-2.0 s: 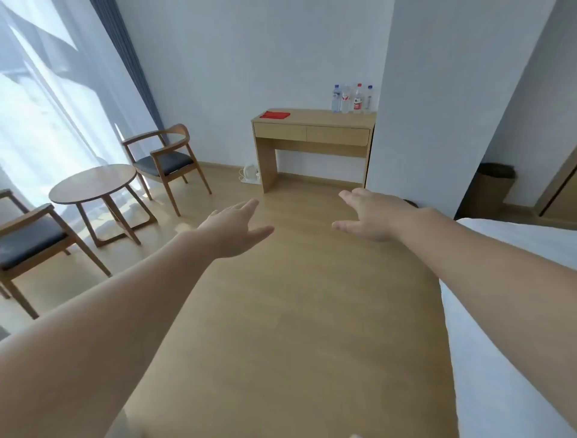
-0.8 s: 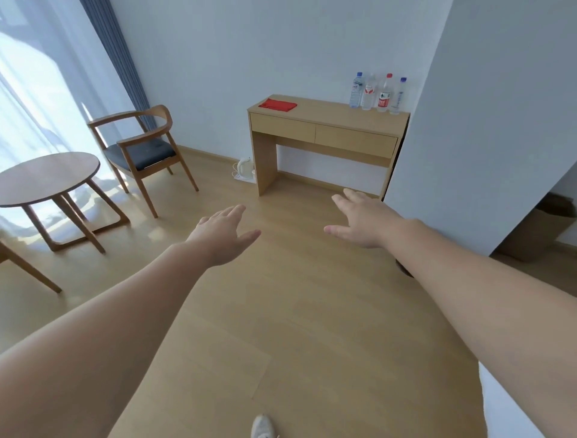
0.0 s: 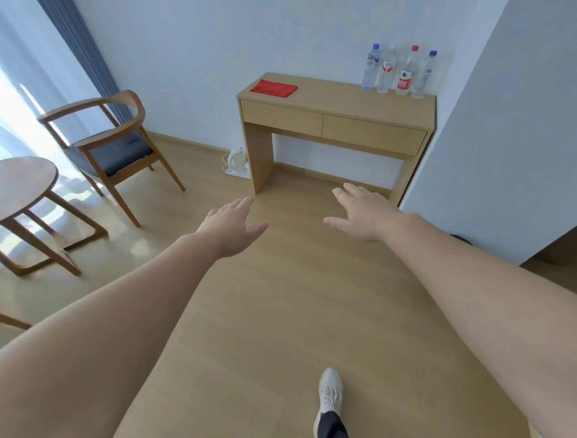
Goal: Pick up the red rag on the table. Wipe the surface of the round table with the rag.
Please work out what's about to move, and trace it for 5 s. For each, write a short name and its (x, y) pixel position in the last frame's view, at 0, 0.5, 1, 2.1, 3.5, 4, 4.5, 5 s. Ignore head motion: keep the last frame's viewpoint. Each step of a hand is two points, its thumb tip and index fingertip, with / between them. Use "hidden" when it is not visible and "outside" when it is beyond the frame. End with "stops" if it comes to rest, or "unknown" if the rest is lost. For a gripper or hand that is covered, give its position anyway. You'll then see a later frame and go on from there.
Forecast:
red rag: (273, 89) (273, 89) (273, 89) (273, 89) (273, 89) (275, 94) (254, 64) (218, 45)
left hand: (265, 220)/(249, 193) (288, 166)/(272, 148) (270, 125)/(260, 112) (256, 84)/(250, 78) (250, 74)/(249, 70) (253, 80)/(252, 77) (250, 61)/(248, 56) (213, 44)/(215, 45)
right hand: (326, 217)/(336, 185) (339, 157)/(345, 139) (314, 120)/(318, 107) (282, 84)/(285, 77) (267, 87)/(269, 82) (273, 91)/(269, 91) (258, 59)/(252, 58) (222, 47)/(220, 42)

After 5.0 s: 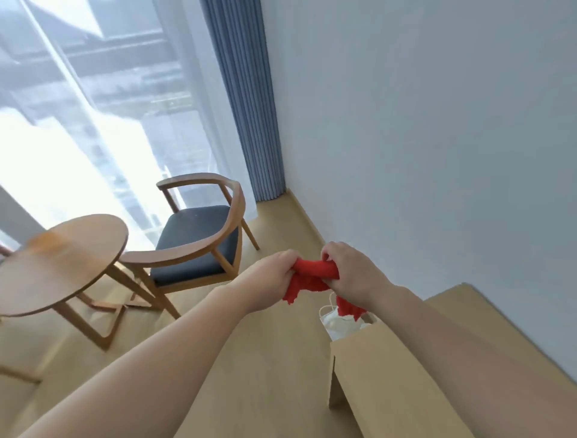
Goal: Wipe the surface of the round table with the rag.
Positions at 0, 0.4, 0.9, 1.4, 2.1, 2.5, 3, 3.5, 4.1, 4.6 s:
red rag: (316, 274) (199, 301) (14, 351) outside outside (6, 256) (19, 250) (70, 257) (83, 265) (83, 263)
left hand: (300, 269)/(304, 273) (176, 295)/(180, 301) outside outside outside outside outside (41, 270)/(40, 267) (44, 285)/(48, 279) (56, 275)/(56, 268)
right hand: (327, 276)/(324, 267) (222, 278)/(220, 293) (18, 345)/(32, 335) outside (31, 243)/(17, 250) (49, 233)/(41, 240) (53, 233)/(45, 240) (82, 239)/(87, 235) (76, 271)/(76, 262) (71, 269)/(80, 259)

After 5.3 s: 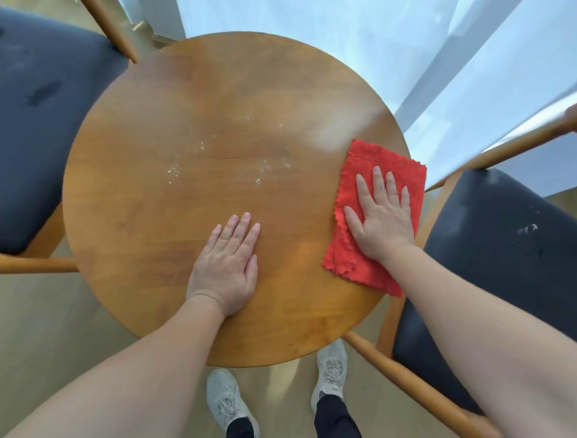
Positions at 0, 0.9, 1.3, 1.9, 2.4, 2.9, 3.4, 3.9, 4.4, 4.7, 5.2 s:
red rag: (374, 215) (338, 233) (331, 249) (357, 149) (324, 128) (294, 198) (303, 129) (298, 90) (264, 144) (266, 183) (253, 123)
left hand: (253, 254)/(252, 223) (252, 254)/(253, 228) (247, 255)/(245, 230) (242, 251)/(248, 226) (241, 254)/(247, 228) (239, 250)/(234, 221) (237, 245)/(234, 219) (234, 244)/(230, 219) (235, 245)/(229, 220) (239, 243)/(219, 219) (225, 245)/(218, 219)
right hand: (347, 205)/(361, 174) (306, 230)/(318, 193) (302, 251)/(306, 212) (329, 144)/(341, 115) (294, 127)/(299, 95) (261, 203)/(263, 165) (271, 129)/(276, 96) (265, 85)/(273, 55) (231, 149)/(231, 115) (231, 195)/(229, 156) (216, 131)/(217, 94)

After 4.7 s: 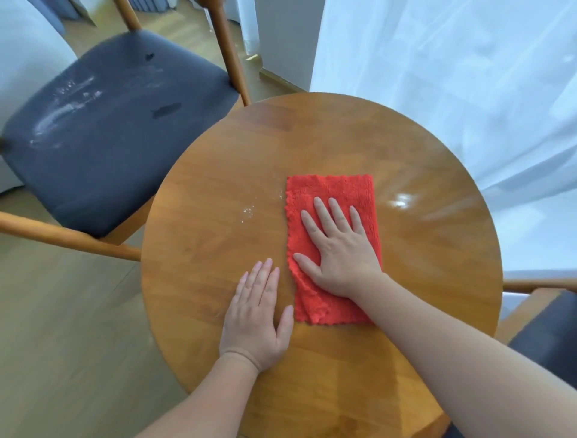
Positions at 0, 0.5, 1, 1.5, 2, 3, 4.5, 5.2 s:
red rag: (333, 248) (336, 184) (321, 140) (298, 175) (324, 242) (268, 184) (264, 270) (192, 226)
left hand: (289, 304)/(276, 270) (276, 301)/(275, 269) (276, 305)/(274, 272) (276, 303)/(274, 270) (257, 301)/(262, 272) (179, 281)/(183, 252) (173, 282)/(179, 251) (109, 321)/(117, 295)
right hand: (296, 251)/(304, 210) (300, 184)/(310, 149) (284, 142)/(294, 108) (266, 182)/(269, 147) (292, 251)/(293, 209) (234, 183)/(239, 150) (235, 270)/(236, 234) (150, 224)/(164, 190)

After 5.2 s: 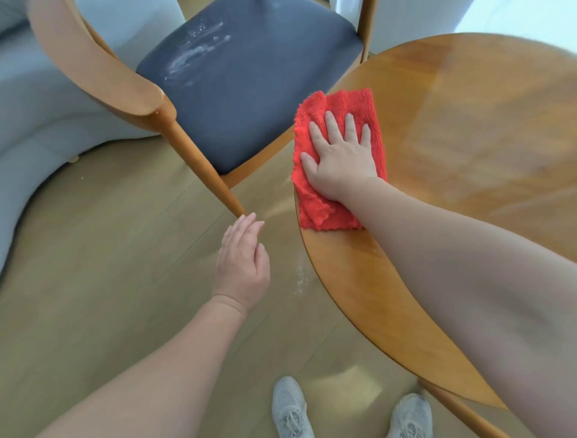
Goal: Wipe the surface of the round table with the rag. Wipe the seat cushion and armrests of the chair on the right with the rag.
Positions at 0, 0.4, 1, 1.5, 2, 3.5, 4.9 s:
red rag: (339, 161) (340, 203) (392, 266) (449, 312) (569, 334) hidden hidden
left hand: (257, 243)/(261, 220) (257, 255)/(261, 233) (310, 246)/(311, 223) (374, 254)/(380, 230) (423, 277)/(429, 251) unknown
right hand: (303, 151)/(313, 122) (305, 193)/(314, 160) (356, 252)/(369, 214) (411, 296)/(424, 255) (529, 310)/(553, 267) unknown

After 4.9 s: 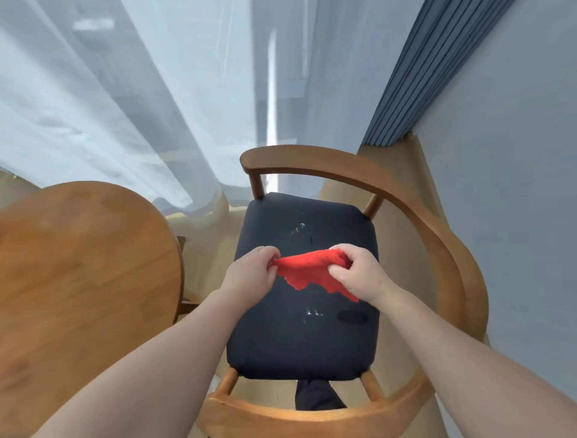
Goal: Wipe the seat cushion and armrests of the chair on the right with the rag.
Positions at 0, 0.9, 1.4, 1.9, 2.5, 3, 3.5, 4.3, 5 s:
red rag: (315, 269) (304, 249) (308, 246) (302, 233) (301, 217) (300, 266) (280, 206) (287, 270) (268, 208)
left hand: (273, 266)/(278, 259) (248, 278)/(248, 261) (260, 262)/(255, 243) (259, 263)/(254, 244) (258, 262)/(252, 243) (252, 260)/(252, 242) (240, 256)/(239, 237) (246, 271)/(250, 253) (226, 277)/(230, 254)
right hand: (333, 269)/(322, 263) (298, 266)/(302, 250) (290, 248)/(297, 230) (282, 249)/(293, 222) (288, 220)/(291, 209) (288, 285)/(287, 269) (272, 213)/(277, 200) (288, 291)/(274, 276) (272, 219)/(257, 206)

